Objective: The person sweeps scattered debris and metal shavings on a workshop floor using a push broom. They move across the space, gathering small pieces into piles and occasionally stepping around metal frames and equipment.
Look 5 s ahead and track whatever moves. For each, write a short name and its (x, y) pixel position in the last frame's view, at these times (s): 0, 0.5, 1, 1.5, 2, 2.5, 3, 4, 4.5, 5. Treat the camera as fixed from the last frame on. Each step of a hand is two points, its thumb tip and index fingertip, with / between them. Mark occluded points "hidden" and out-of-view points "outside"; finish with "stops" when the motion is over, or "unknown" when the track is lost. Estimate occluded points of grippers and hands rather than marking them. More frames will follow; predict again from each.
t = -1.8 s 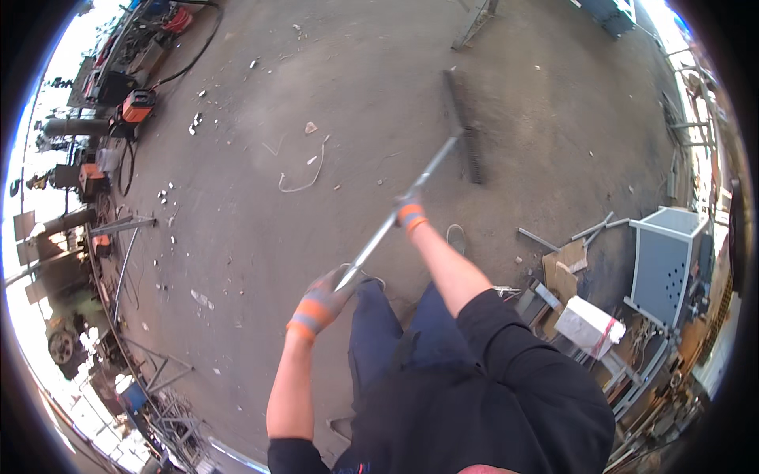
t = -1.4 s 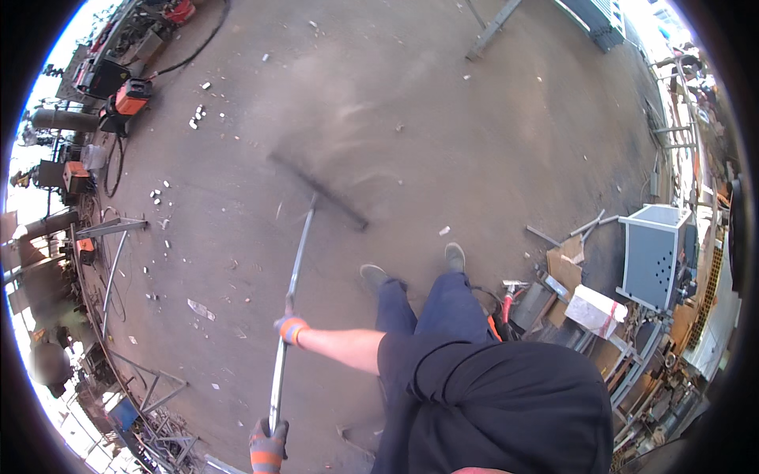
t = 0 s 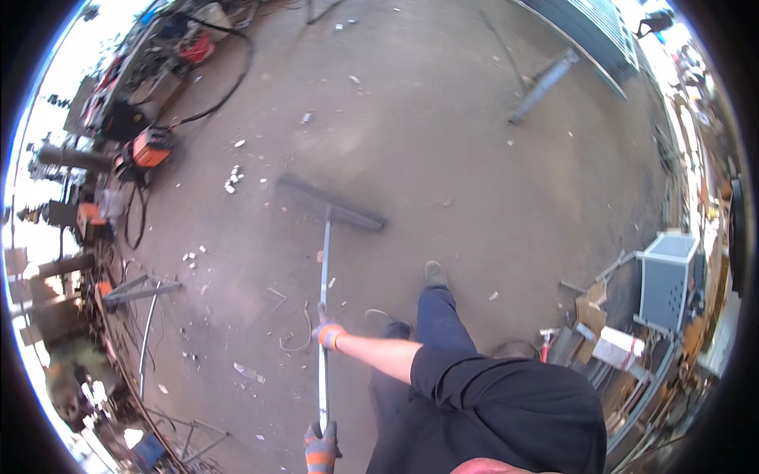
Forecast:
push broom with metal handle: (325, 263) (336, 173) (331, 103) (252, 216) (325, 44) (327, 23) (255, 104) (313, 57) outside (413, 13)
left hand: (333, 425)/(330, 429) (341, 333)/(326, 331) (296, 178)/(289, 185) (256, 366)/(252, 371) (300, 99)/(301, 103) (305, 47)/(307, 51) (241, 170)/(248, 172) (284, 157)/(284, 159) outside/(422, 2) (387, 24)/(386, 30)
right hand: (320, 338)/(311, 323) (331, 228)/(343, 216) (328, 148)/(329, 146) (261, 290)/(262, 290) (326, 90)/(333, 83) (327, 60)/(329, 60) (261, 159)/(264, 152) (295, 111)/(296, 119) (431, 22)/(433, 26) (390, 49)/(394, 54)

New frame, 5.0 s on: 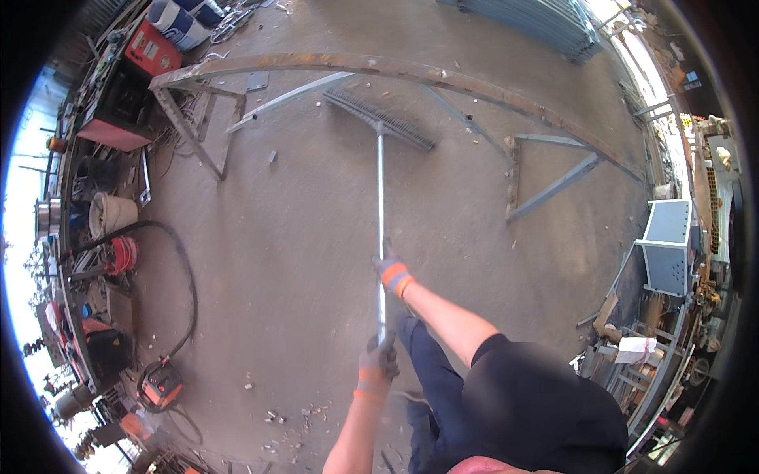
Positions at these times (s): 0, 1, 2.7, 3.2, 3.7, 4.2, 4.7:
push broom with metal handle: (381, 196) (422, 159) (243, 372) outside (267, 473) (249, 459) (292, 468)
left hand: (393, 336)/(392, 337) (369, 237)/(364, 239) (301, 457)/(307, 461) outside outside outside outside
right hand: (371, 261)/(375, 258) (391, 181)/(396, 185) (288, 361)/(288, 358) (338, 468)/(337, 465) (295, 457)/(287, 451) (292, 457)/(292, 453) outside

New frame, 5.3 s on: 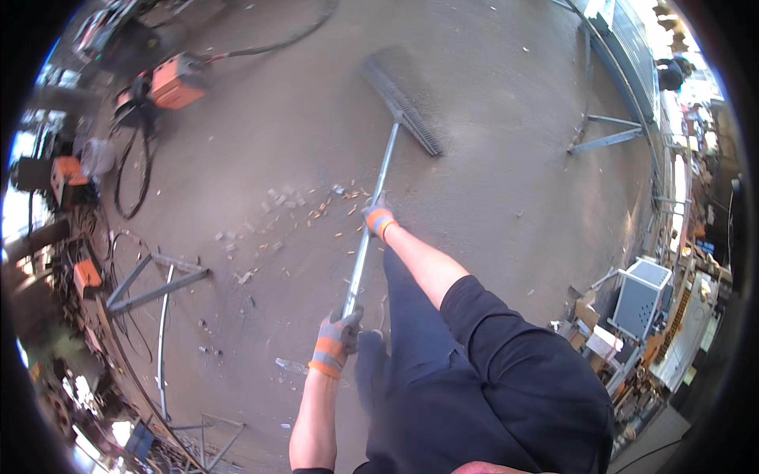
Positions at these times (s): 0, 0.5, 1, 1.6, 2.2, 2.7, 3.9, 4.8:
push broom with metal handle: (383, 173) (292, 343) (232, 324) (283, 385) (338, 397) (432, 325) (396, 303) (323, 399)
metal offcuts and small debris: (285, 211) (240, 275) (228, 328) (248, 359) (273, 328) stops
left hand: (359, 312)/(361, 310) (337, 461)/(341, 458) (310, 432)/(314, 418) (336, 462)/(342, 462) outside (385, 413)/(390, 414) (377, 416)/(378, 407) outside
right hand: (366, 214)/(363, 200) (323, 365)/(320, 360) (271, 326)/(263, 300) (322, 384)/(320, 379) (339, 424)/(346, 409) (404, 322)/(403, 320) (364, 305)/(378, 289) (329, 413)/(328, 410)

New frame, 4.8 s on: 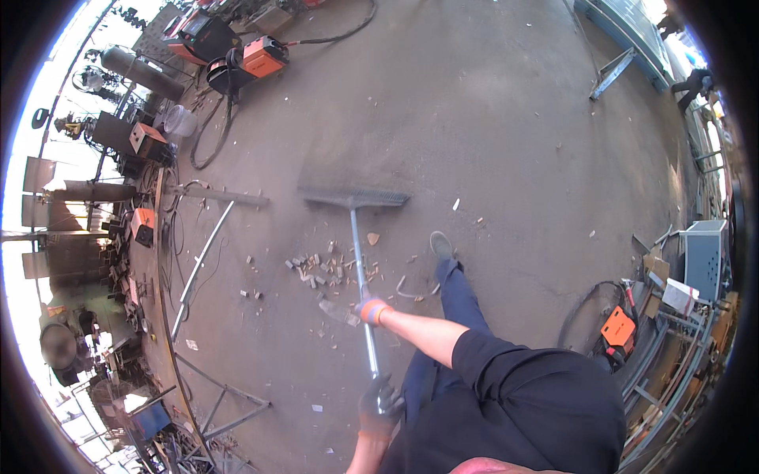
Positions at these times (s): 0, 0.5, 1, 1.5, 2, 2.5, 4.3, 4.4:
push broom with metal handle: (358, 255) (394, 290) (598, 178) (537, 203) (460, 347) (596, 283) (394, 311) (389, 314)
left hand: (380, 378)/(388, 378) (407, 457)/(406, 453) (586, 223)/(585, 232) (536, 305)/(541, 308) outside (574, 366)/(571, 369) (371, 429)/(375, 420) (365, 431)/(370, 422)
right hand: (365, 315)/(365, 315) (370, 375)/(374, 364) (557, 193)/(558, 195) (489, 251)/(485, 248) (409, 400)/(409, 392) (556, 290)/(559, 291) (393, 325)/(397, 319) (389, 332)/(390, 326)

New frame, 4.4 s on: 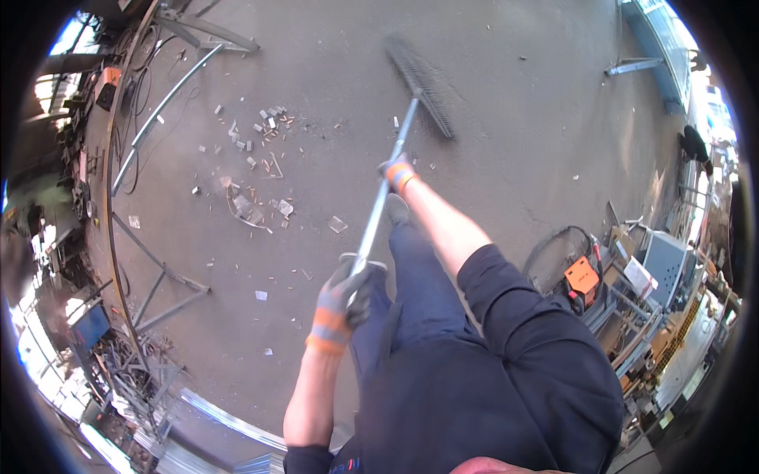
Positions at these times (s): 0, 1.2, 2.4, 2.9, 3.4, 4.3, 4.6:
push broom with metal handle: (402, 137) outside (315, 60) (223, 242) (189, 159) (165, 251) (187, 292)
metal offcuts and small debris: (255, 160) (255, 160) (255, 160) (169, 239) (155, 235) (155, 235) (180, 273)
left hand: (362, 278)/(368, 268) (431, 39)/(429, 46) (319, 160)/(318, 164) (274, 380)/(274, 372) (196, 248)/(196, 254) (186, 351)/(187, 352) (217, 378)/(215, 383)
right hand: (379, 183)/(381, 176) (425, 21)/(433, 19) (333, 118)/(336, 101) (263, 268)/(270, 237) (226, 161)/(228, 153) (205, 264)/(206, 262) (229, 304)/(229, 298)

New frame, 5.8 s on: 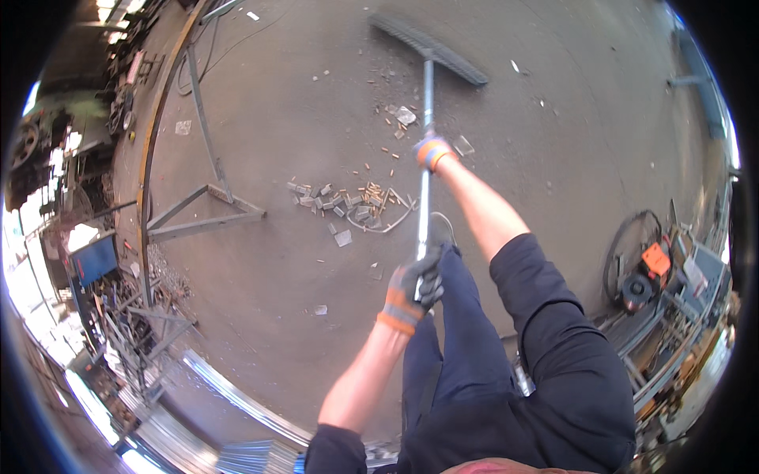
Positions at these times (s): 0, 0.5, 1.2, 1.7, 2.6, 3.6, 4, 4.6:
push broom with metal handle: (428, 116) (337, 295) (589, 156) (452, 215) (476, 284) (558, 331) (546, 341) (420, 329)
left hand: (434, 254)/(436, 262) (347, 443)/(352, 440) (551, 244)/(549, 251) (397, 377)/(406, 374) (380, 449)/(361, 437) (451, 443)/(447, 439) (475, 410)/(479, 391) (329, 448)/(327, 433)
right hand: (422, 157)/(425, 157) (335, 342)/(333, 336) (538, 175)/(539, 173) (399, 257)/(402, 242) (422, 337)/(418, 344) (500, 337)/(504, 338) (510, 335)/(507, 338) (356, 337)/(356, 333)

